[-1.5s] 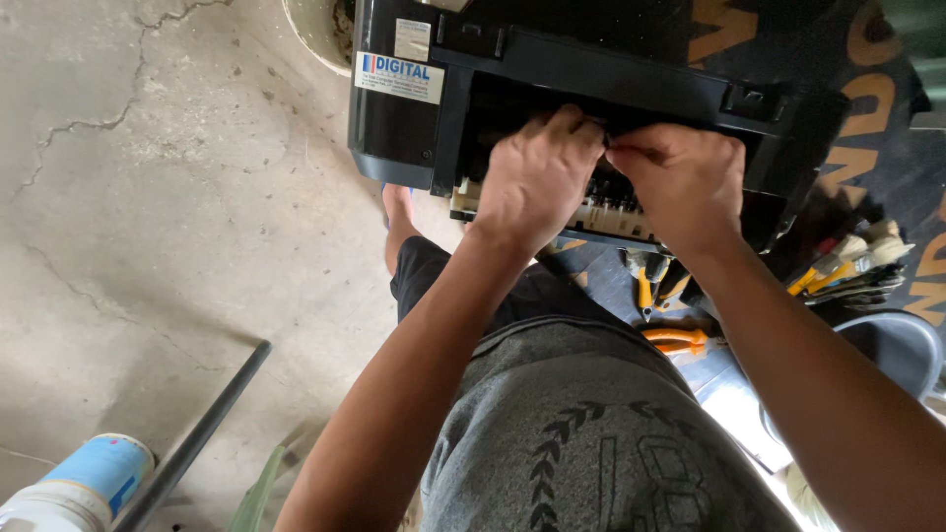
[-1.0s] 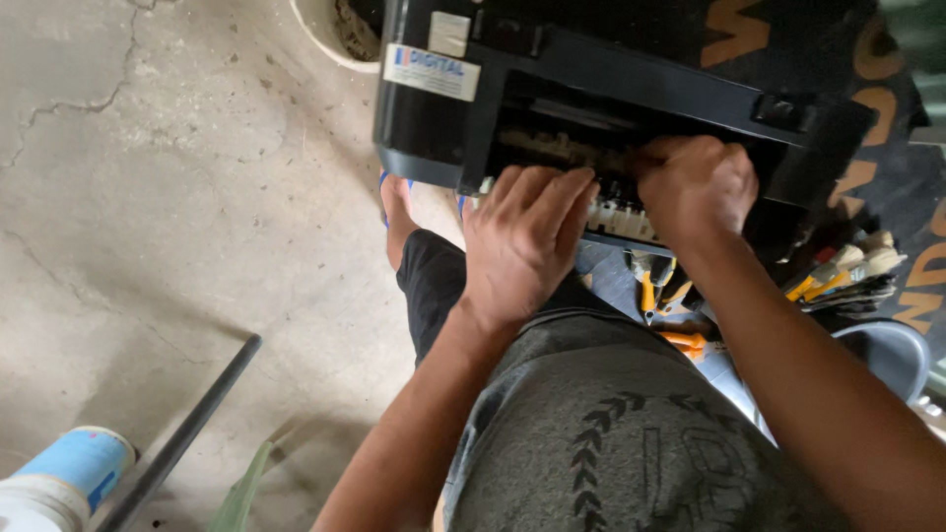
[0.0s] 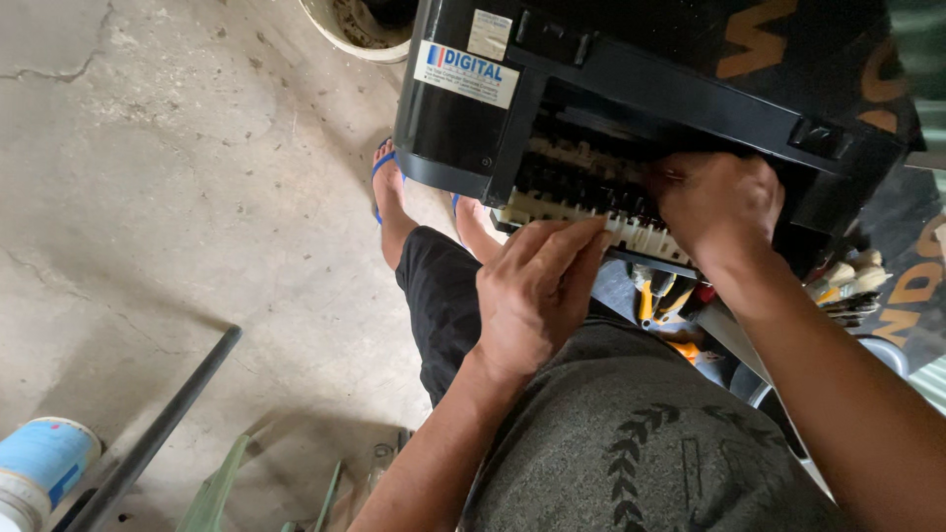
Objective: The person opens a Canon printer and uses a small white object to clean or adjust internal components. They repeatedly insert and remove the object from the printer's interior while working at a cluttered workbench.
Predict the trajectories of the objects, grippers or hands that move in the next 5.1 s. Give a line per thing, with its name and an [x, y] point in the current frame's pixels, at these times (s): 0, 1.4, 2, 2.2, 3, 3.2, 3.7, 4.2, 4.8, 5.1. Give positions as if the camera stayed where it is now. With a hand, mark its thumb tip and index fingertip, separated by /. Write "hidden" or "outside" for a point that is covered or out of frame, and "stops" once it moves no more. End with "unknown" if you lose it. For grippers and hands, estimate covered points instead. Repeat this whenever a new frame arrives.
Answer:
left hand: [600, 237]/[598, 219] [627, 200]/[651, 165] [625, 173]/[625, 169] [619, 174]/[621, 169] [634, 175]/[630, 156] [630, 173]/[627, 155] [589, 171]/[598, 160] [574, 173]/[591, 164] [602, 177]/[603, 163] [604, 176]/[605, 161]
right hand: [666, 180]/[682, 182] [678, 204]/[680, 190] [676, 203]/[670, 184] [677, 207]/[669, 188] [667, 197]/[657, 176] [664, 200]/[650, 179] [664, 197]/[651, 180] [660, 194]/[652, 157] [645, 206]/[646, 174] [671, 204]/[646, 183]

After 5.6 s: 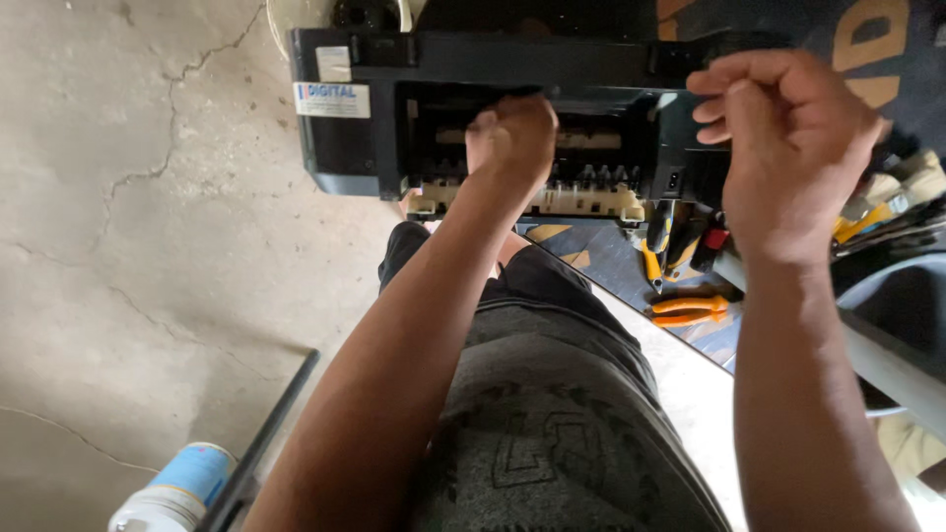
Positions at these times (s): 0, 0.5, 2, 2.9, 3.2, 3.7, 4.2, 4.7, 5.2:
left hand: [530, 135]/[530, 143] [521, 156]/[534, 137] [524, 142]/[524, 142] [519, 169]/[517, 163] [522, 162]/[532, 144] [512, 163]/[525, 144] [515, 169]/[519, 141] [521, 170]/[524, 162] [509, 165]/[532, 144]
right hand: [752, 87]/[716, 69] [723, 158]/[697, 153] [676, 178]/[661, 168] [656, 196]/[647, 183] [650, 203]/[646, 191] [647, 216]/[639, 209] [650, 238]/[649, 226] [643, 214]/[645, 203] [588, 186]/[586, 185]

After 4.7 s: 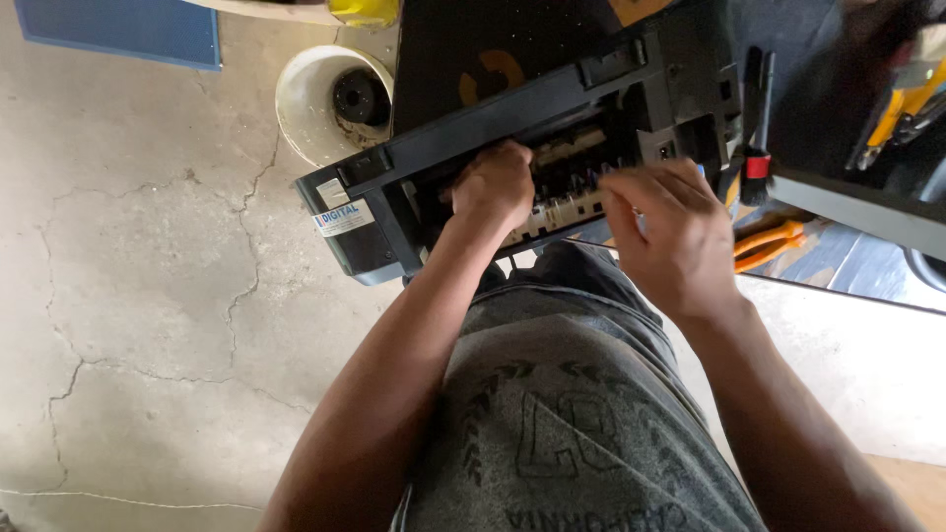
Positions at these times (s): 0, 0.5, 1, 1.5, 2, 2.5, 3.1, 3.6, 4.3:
left hand: [510, 180]/[512, 168] [499, 179]/[512, 148] [499, 184]/[519, 152] [504, 174]/[520, 167] [506, 178]/[520, 165] [509, 167]/[525, 158] [506, 168]/[530, 145] [524, 162]/[513, 166] [519, 160]/[515, 165]
right hand: [611, 192]/[608, 182] [563, 178]/[566, 173] [566, 174]/[569, 169] [600, 251]/[595, 237] [584, 263]/[580, 242] [575, 256]/[570, 236] [574, 258]/[570, 236] [578, 257]/[575, 236] [593, 251]/[593, 235]

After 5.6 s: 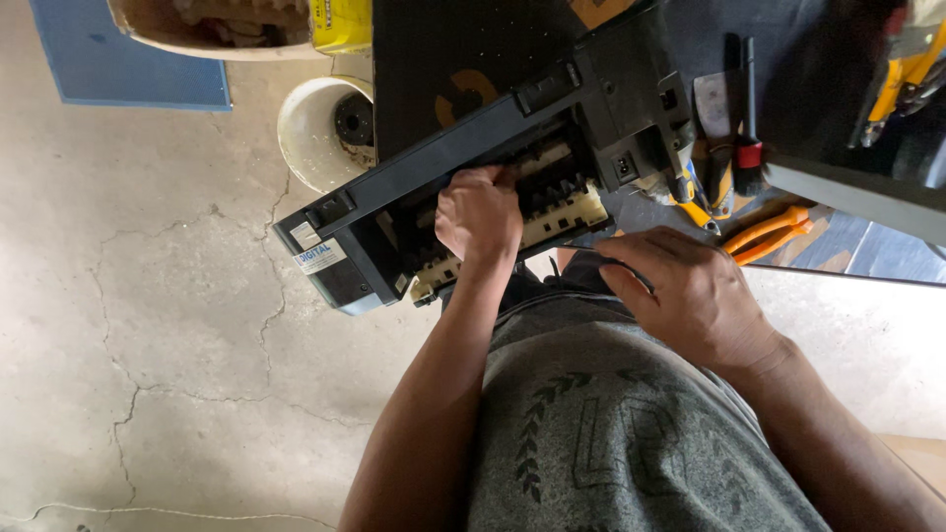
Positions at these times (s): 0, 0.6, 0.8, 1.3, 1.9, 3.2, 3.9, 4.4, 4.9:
left hand: [501, 176]/[496, 174] [502, 185]/[509, 185] [511, 182]/[516, 180] [510, 177]/[512, 168] [518, 181]/[517, 169] [510, 168]/[516, 165] [520, 167]/[524, 157] stops
right hand: [608, 273]/[604, 243] [588, 179]/[584, 181] [547, 160]/[549, 156] [539, 164]/[539, 154] [538, 167]/[538, 157] [540, 159]/[548, 149] [538, 169]/[540, 159] stops

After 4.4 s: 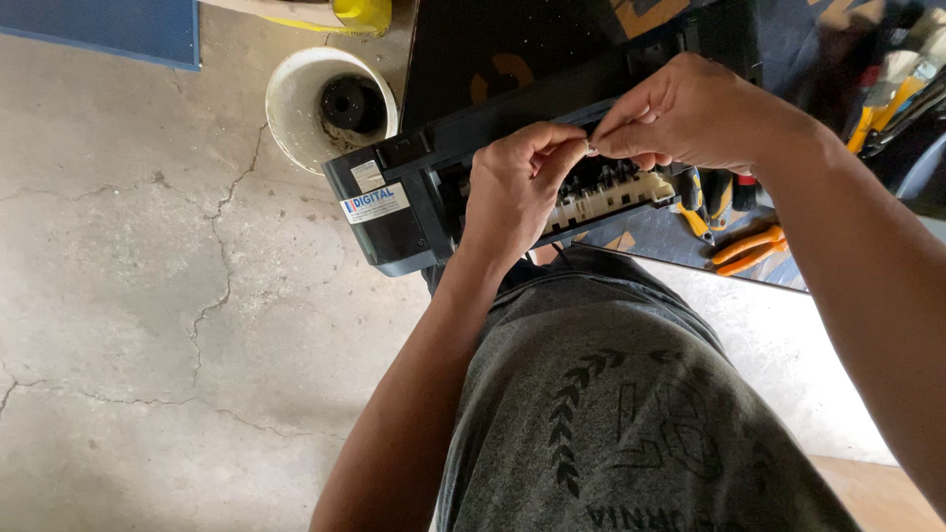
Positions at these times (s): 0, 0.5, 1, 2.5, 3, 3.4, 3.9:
left hand: [581, 147]/[581, 138] [587, 144]/[586, 137] [579, 140]/[577, 135] [550, 175]/[550, 176] [548, 178]/[558, 153] [548, 174]/[564, 150] [551, 173]/[568, 156]
right hand: [603, 148]/[597, 143] [602, 151]/[598, 145] [597, 150]/[602, 138] [614, 165]/[623, 160] [628, 171]/[626, 160] [638, 171]/[635, 158] [614, 149]/[609, 135]

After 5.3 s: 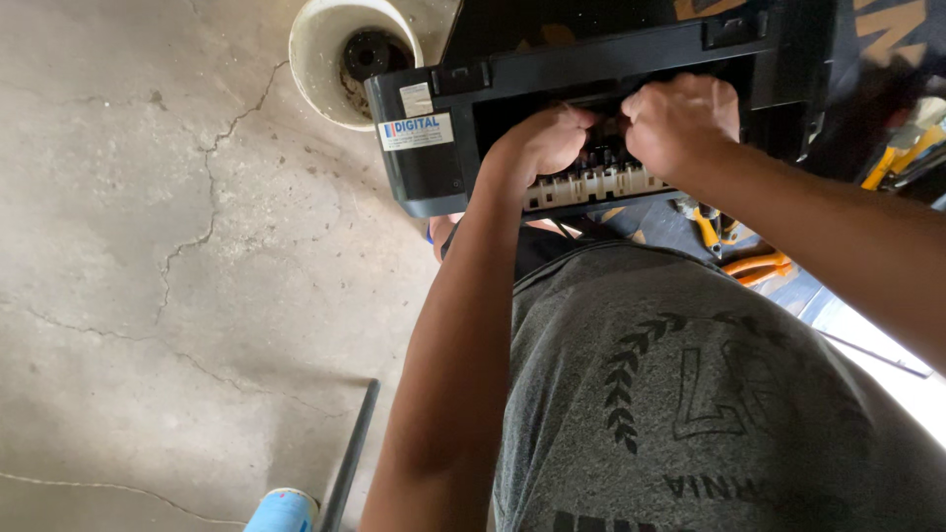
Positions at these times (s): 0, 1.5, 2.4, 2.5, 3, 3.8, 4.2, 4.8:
left hand: [578, 135]/[594, 125] [609, 166]/[641, 155] [568, 132]/[584, 126] [569, 133]/[590, 122] [567, 129]/[589, 122] [570, 126]/[592, 118] [573, 122]/[589, 120] [571, 118]/[591, 112]
right hand: [639, 125]/[632, 122] [634, 120]/[634, 100] [640, 115]/[636, 103] [643, 117]/[635, 106] [639, 113]/[632, 96] [645, 113]/[636, 98] stops

